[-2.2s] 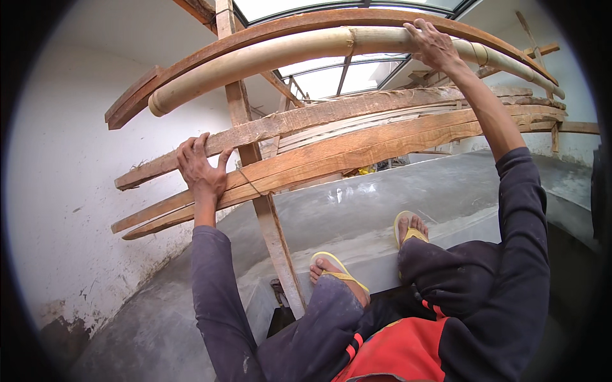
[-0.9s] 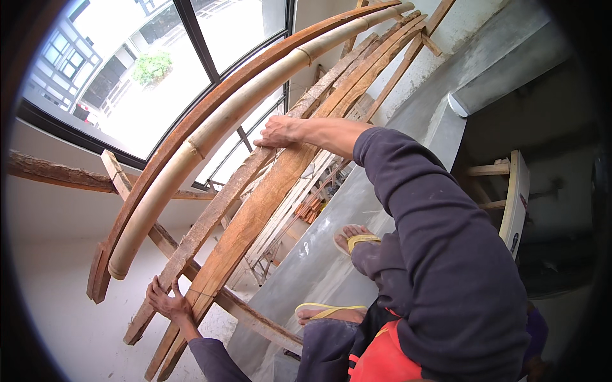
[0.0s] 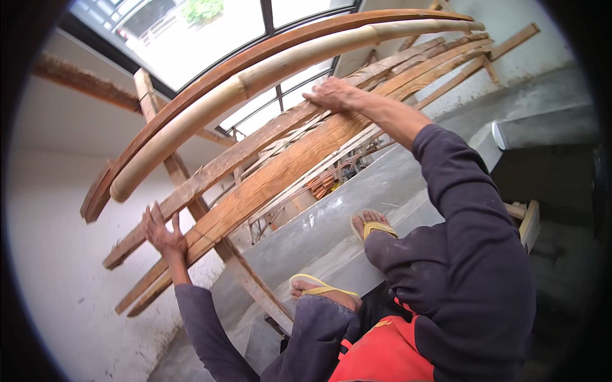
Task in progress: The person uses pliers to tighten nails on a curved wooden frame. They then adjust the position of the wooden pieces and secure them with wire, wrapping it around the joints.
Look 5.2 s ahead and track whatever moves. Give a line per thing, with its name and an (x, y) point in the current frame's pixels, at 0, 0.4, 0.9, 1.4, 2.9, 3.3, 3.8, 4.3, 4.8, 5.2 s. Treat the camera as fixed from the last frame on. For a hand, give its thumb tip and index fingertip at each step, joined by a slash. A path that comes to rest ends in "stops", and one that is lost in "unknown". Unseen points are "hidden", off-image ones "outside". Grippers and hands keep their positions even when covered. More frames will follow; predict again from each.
rough weathered wooden beam: (273, 129) (278, 117) (288, 115) (244, 141) (236, 150) (242, 148) (246, 152) stops
thin tie wire: hidden hidden hidden hidden hidden (350, 121) (342, 124) (330, 134) (263, 166) (241, 178)
left hand: (175, 214)/(155, 202) (170, 207)/(155, 194) (171, 203)/(157, 187) (175, 200)/(159, 185) (178, 204)/(164, 190) (177, 208)/(162, 196) (204, 231)/(185, 220) (197, 232)/(189, 221) (152, 196)/(154, 196) (168, 196)/(169, 198)
right hand: (317, 97)/(302, 92) (322, 93)/(300, 85) (325, 95)/(304, 86) (332, 87)/(314, 78) (347, 106)/(342, 102) (389, 129)/(378, 125) (385, 129)/(371, 125) (378, 130)/(363, 130) (286, 142)/(281, 151) (266, 177)/(263, 174)

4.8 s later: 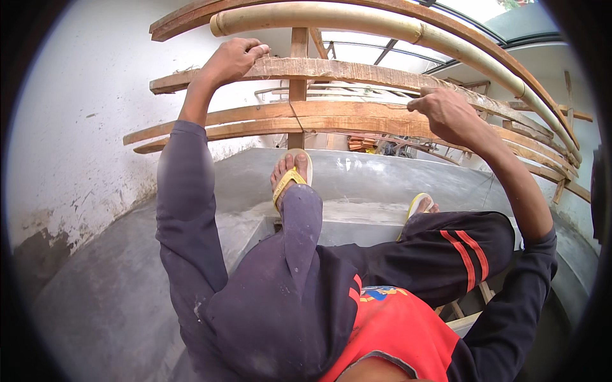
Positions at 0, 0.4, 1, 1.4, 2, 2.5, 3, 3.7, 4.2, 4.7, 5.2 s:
thin tie wire: (394, 105) (351, 95) (355, 96) (338, 100) (333, 104) (338, 103) (325, 97) (322, 94) (317, 83) (315, 81) (329, 78)
left hand: (264, 50)/(261, 52) (262, 60)/(258, 63) (289, 79)/(292, 81) (302, 88)/(303, 93) (300, 81)/(303, 85) (290, 75)/(296, 82) (280, 69)/(282, 75) (280, 55)/(277, 59) (281, 50)/(282, 48) (305, 73)/(306, 63) (312, 83)/(322, 71)
right hand: (429, 107)/(415, 107) (377, 112)/(373, 107) (364, 108)/(364, 111) (346, 110)/(348, 110) (338, 111)/(341, 112) (346, 105)/(349, 109) (335, 99)/(335, 98) (340, 106)/(339, 104) (332, 102)/(331, 98) (335, 95)/(333, 95) (342, 82)/(344, 85)

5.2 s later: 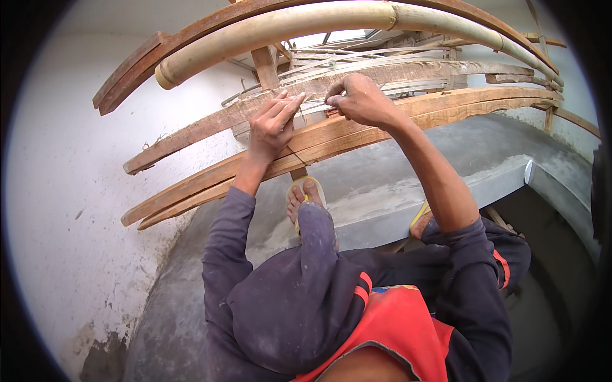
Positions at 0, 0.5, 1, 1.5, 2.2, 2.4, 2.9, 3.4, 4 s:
thin tie wire: (314, 99) (297, 102) (299, 108) (293, 105) (295, 108) (287, 97) (292, 99) (306, 97) (299, 98)
left hand: (297, 109)/(304, 95) (291, 107)/(299, 90) (285, 110)/(292, 107) (283, 111)/(290, 107) (299, 130)/(301, 121) (306, 130)/(306, 123) (287, 115)/(294, 113) (306, 102)/(300, 95) (306, 112)/(301, 107)
right hand: (330, 100)/(331, 100) (302, 95)/(304, 103) (309, 115)/(312, 104) (302, 109)/(300, 104) (301, 103)/(305, 99) (297, 102)/(302, 97) (303, 104)/(306, 100) (313, 101)/(312, 97) (313, 94)/(311, 90)

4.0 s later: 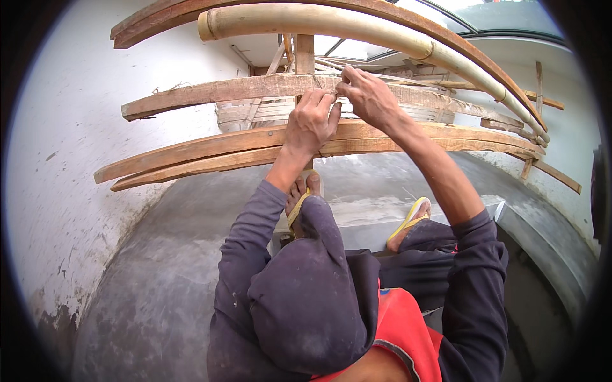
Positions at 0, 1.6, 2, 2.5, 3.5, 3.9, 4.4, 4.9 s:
black-handled pincer pliers: hidden (293, 277) (281, 239) (275, 262) (449, 187) (453, 178) (425, 132) (387, 118)
left hand: (336, 106)/(332, 100) (296, 288)/(288, 286) (290, 241)/(275, 241) (283, 260)/(272, 260) (388, 18)/outside (342, 66)/(318, 59) (331, 110)/(323, 100) (341, 114)/(334, 98)
right hand: (344, 93)/(343, 89) (449, 118)/(444, 113) (471, 150)/(467, 146) (430, 183)/(427, 178) (444, 203)/(445, 190) (450, 200)/(451, 185) (438, 154)/(422, 124) (402, 135)/(384, 114)

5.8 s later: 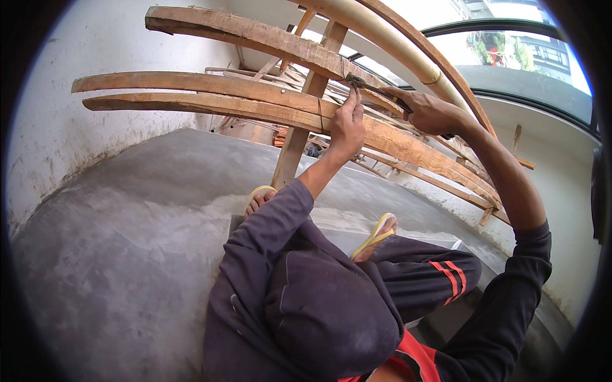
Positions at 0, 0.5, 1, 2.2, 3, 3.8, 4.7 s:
black-handled pincer pliers: (392, 98) (391, 96) (384, 116) (393, 99) (392, 102) (391, 106) (392, 96)
left hand: (364, 101)/(354, 91) (376, 66)/(386, 82) (372, 82)/(366, 93) (372, 69)/(378, 81) (370, 64)/(377, 82) (383, 74)/(389, 83) (393, 82)/(398, 94)
right hand: (411, 108)/(383, 80) (405, 114)/(390, 78) (387, 141)/(393, 148) (420, 122)/(418, 110) (418, 121)/(421, 114) (418, 129)/(416, 108) (422, 106)/(417, 97)

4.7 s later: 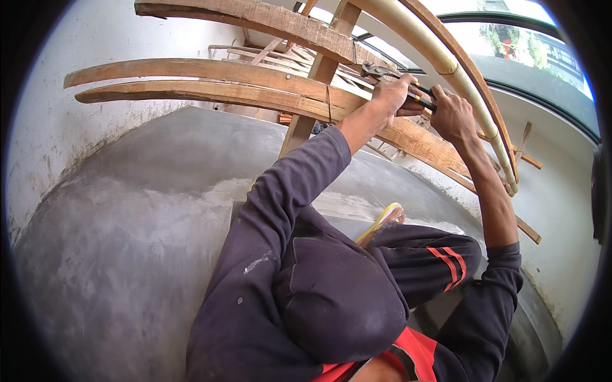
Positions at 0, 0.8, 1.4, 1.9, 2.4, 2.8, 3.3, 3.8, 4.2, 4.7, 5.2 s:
black-handled pincer pliers: (409, 92) (404, 96) (402, 100) (395, 113) (407, 100) (405, 102) (400, 103) (397, 107) (397, 109) (394, 102) (402, 100)
left hand: (413, 78)/(416, 90) (389, 58)/(392, 73) (381, 62)/(397, 80) (381, 73)/(371, 91) (399, 83)/(411, 90) (400, 85)/(414, 95) (395, 81)/(402, 90) (388, 80)/(397, 86) (391, 85)/(401, 96) (382, 72)/(403, 88) (390, 74)/(403, 83)
right hand: (440, 106)/(436, 96) (436, 123)/(436, 111) (433, 127)/(435, 112) (420, 149)/(422, 128) (440, 125)/(430, 113) (438, 125)/(424, 105) (433, 128)/(423, 106) (419, 135)/(426, 103) (412, 141)/(425, 112) (415, 129)/(422, 119) (433, 123)/(421, 103)

